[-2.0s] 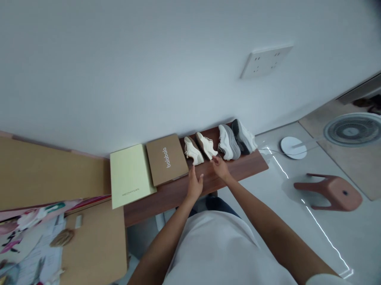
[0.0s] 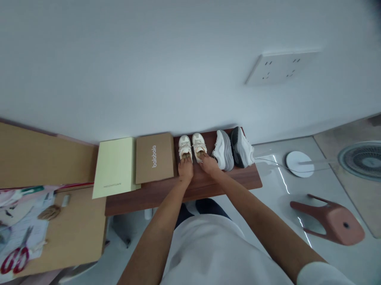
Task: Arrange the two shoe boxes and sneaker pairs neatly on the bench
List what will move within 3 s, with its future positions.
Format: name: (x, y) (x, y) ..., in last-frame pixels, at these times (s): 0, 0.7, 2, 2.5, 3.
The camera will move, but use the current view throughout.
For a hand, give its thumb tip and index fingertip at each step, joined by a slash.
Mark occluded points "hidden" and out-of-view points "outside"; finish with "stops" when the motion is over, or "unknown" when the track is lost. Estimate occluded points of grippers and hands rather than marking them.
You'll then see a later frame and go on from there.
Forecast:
left hand: (188, 163)/(189, 159) (220, 170)/(217, 165) (230, 165)/(232, 162) (231, 165)/(233, 164) (230, 167)/(229, 160)
right hand: (200, 164)/(199, 159) (248, 167)/(250, 157) (245, 163)/(244, 159) (244, 162)/(243, 159) (244, 163)/(242, 158)

